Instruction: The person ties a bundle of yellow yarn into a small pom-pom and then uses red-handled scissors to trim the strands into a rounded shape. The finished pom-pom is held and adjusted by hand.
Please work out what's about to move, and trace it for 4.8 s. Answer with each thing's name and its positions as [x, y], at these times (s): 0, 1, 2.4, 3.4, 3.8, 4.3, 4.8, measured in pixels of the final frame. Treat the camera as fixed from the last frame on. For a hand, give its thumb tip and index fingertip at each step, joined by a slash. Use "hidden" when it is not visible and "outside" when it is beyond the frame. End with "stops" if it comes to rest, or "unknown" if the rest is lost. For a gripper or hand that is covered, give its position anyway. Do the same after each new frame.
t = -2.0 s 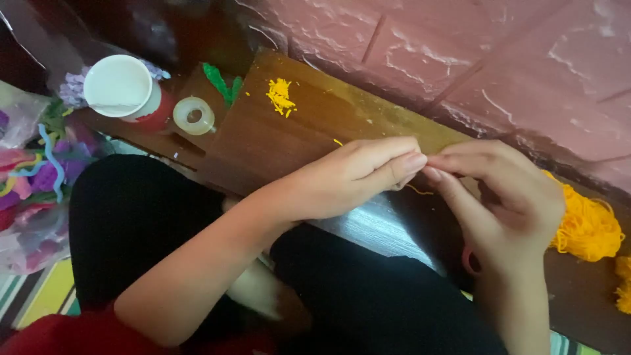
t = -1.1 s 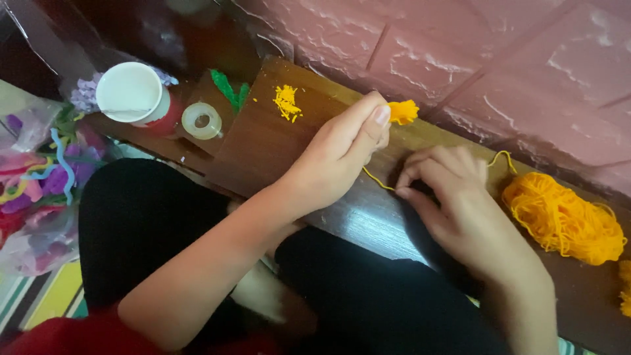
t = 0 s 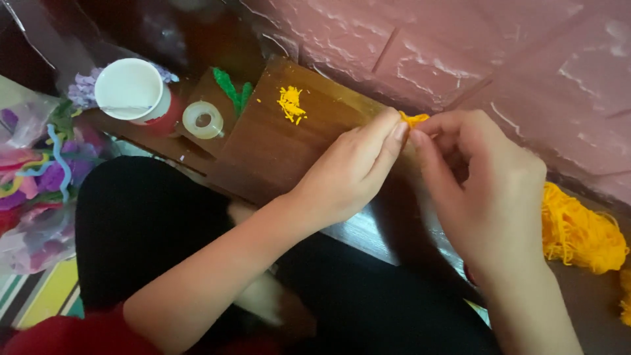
small yellow yarn bundle (pom-pom): [412, 119] [411, 116] [447, 208] [426, 163] [425, 155] [423, 152] [415, 163]
short yellow yarn strand: [410, 129] [397, 104] [443, 187] [426, 135] [419, 126] [413, 127] [419, 134]
left hand: [402, 132]/[391, 152] [393, 120]/[398, 145] [429, 207]/[433, 201] [417, 168]/[421, 154] [421, 153]/[415, 156] [420, 149]/[410, 155] [417, 149]/[410, 156]
right hand: [420, 137]/[422, 134] [411, 140]/[413, 130] [443, 163]/[437, 179] [459, 154]/[436, 147] [417, 173]/[430, 140] [422, 155]/[432, 153] [424, 156]/[432, 145]

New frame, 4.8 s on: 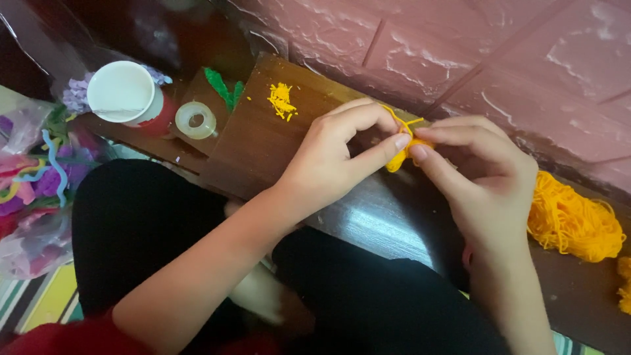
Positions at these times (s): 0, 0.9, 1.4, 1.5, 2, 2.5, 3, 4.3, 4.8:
small yellow yarn bundle (pom-pom): [402, 154] [400, 153] [397, 160] [396, 162] [397, 167] [397, 169] [397, 170] [403, 165] [411, 184]
short yellow yarn strand: [403, 124] [405, 132] [404, 134] [405, 135] [404, 139] [388, 138] [386, 139] hidden hidden
left hand: [403, 140]/[396, 147] [401, 145]/[402, 146] [402, 143]/[399, 152] [402, 145]/[398, 153] [404, 145]/[400, 158] [406, 145]/[394, 157] [406, 147]/[398, 158] [399, 149]/[411, 152] [417, 172]/[426, 167]
right hand: [412, 147]/[419, 136] [415, 139]/[416, 139] [413, 139]/[414, 139] [413, 140]/[415, 138] [409, 147]/[412, 120] [409, 146]/[416, 149] [409, 157]/[413, 157] [418, 154]/[411, 140] [435, 153]/[418, 147]

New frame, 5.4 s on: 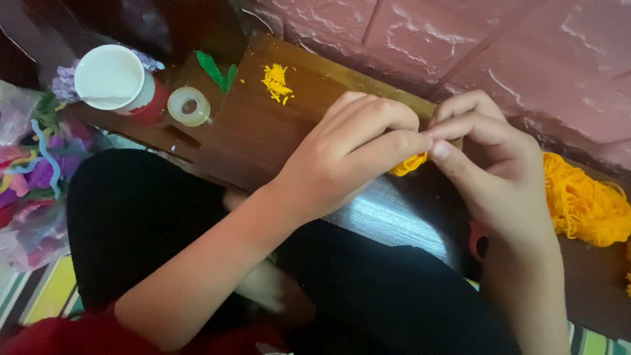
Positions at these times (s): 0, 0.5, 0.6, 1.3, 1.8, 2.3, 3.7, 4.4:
small yellow yarn bundle (pom-pom): [409, 164] [417, 143] [424, 135] [428, 117] [409, 124] [407, 132] [460, 97] [507, 115]
short yellow yarn strand: hidden [437, 133] [442, 132] [449, 122] [395, 109] [428, 136] [483, 95] hidden
left hand: [417, 150]/[420, 146] [406, 133]/[416, 136] [398, 130]/[415, 130] [382, 119]/[388, 126] [381, 99]/[371, 110] [389, 112]/[375, 120] [450, 95]/[438, 92] [516, 89]/[494, 91]
right hand: [431, 145]/[421, 140] [450, 127]/[449, 130] [459, 128]/[455, 131] [491, 131]/[481, 141] [475, 141]/[469, 149] [462, 136]/[456, 142] [500, 68]/[505, 83] [557, 109]/[540, 131]

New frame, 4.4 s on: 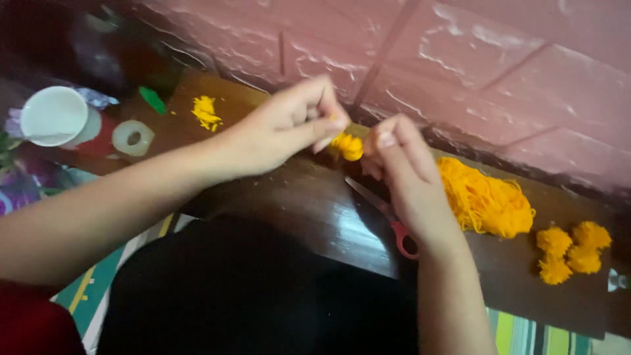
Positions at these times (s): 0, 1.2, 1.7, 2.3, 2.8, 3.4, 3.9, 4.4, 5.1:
small yellow yarn bundle (pom-pom): [347, 146] [379, 169] [378, 169] [381, 185] [384, 190] [381, 193] [377, 193] [375, 195] [372, 195]
short yellow yarn strand: hidden [399, 179] [395, 180] [388, 151] [383, 168] [380, 166] [386, 164] [390, 175] [385, 186]
left hand: [344, 125]/[331, 129] [375, 138]/[391, 144] [375, 134]/[377, 138] [382, 147]/[390, 148] [382, 182]/[411, 142] [383, 182]/[390, 168] [382, 183]/[410, 150] [379, 185]/[379, 179] [387, 177]/[386, 174]
right hand: [381, 134]/[378, 152] [430, 169]/[419, 195] [431, 178]/[419, 195] [421, 178]/[403, 175] [388, 184]/[390, 182] [390, 185]/[390, 184] [386, 186]/[386, 187] [382, 189]/[383, 189] [415, 197]/[419, 181]

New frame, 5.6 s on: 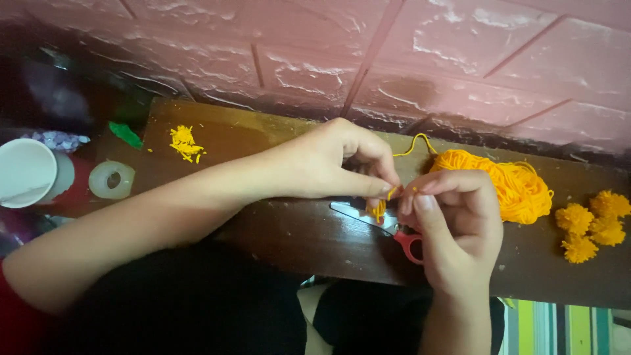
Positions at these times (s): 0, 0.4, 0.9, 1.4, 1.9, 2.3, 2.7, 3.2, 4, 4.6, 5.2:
small yellow yarn bundle (pom-pom): [377, 207] [383, 192] [383, 176] [385, 169] [367, 174] [363, 179] [365, 183] [363, 169] [372, 180] stops
short yellow yarn strand: [391, 193] [411, 173] [403, 156] [405, 157] [393, 153] [382, 165] [389, 163] [391, 169] [393, 166] [391, 158] [392, 164]
left hand: [390, 193]/[394, 195] [403, 178]/[402, 178] [394, 160]/[395, 160] [394, 152]/[388, 154] [386, 152]/[386, 152] [382, 162]/[380, 162] [375, 168]/[374, 175] [389, 178]/[369, 176] [392, 162]/[381, 168] [384, 167]/[373, 166] [390, 160]/[374, 163]
right hand: [422, 197]/[429, 194] [431, 181]/[450, 142] [427, 169]/[418, 190] [433, 167]/[432, 164] [402, 168]/[408, 171] [386, 170]/[380, 174] [388, 169]/[385, 180] [384, 171]/[393, 184] [406, 169]/[403, 173] [393, 173]/[393, 174] [393, 162]/[380, 186]

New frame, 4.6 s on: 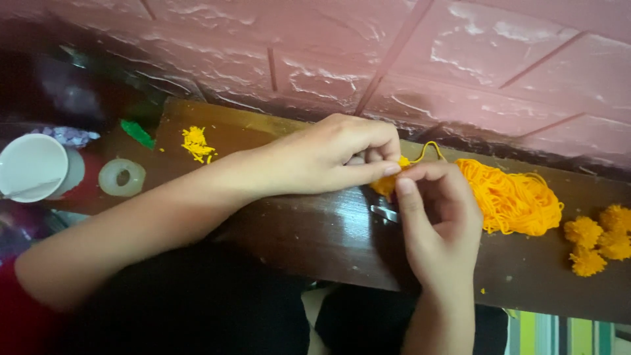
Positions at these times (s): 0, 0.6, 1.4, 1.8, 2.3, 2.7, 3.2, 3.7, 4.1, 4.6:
small yellow yarn bundle (pom-pom): [386, 182] [383, 183] [422, 147] [415, 161] [419, 156] [418, 165] [412, 180] [404, 184] [406, 165] [402, 152]
short yellow yarn strand: [403, 164] [405, 169] [461, 172] [439, 185] [440, 186] [446, 178] [469, 186] [452, 206] hidden hidden
red-handled scissors: [390, 215] [390, 215] [390, 215] [390, 215] [390, 215] [390, 215] [390, 215] [390, 215] [390, 215] [437, 238]
left hand: [397, 172]/[385, 171] [403, 165]/[387, 168] [379, 102]/[376, 109] [380, 94]/[371, 104] [383, 103]/[375, 110] [389, 105]/[383, 113] [404, 148]/[406, 142] [400, 208]/[408, 185] [402, 189]/[411, 170] [399, 156]/[405, 164]
right hand: [404, 178]/[405, 180] [406, 167]/[392, 191] [475, 191]/[475, 192] [471, 210]/[472, 209] [478, 205]/[477, 207] [483, 193]/[483, 201] [471, 189]/[467, 192] [462, 213]/[455, 210] [504, 202]/[534, 199] [460, 270]/[465, 246]

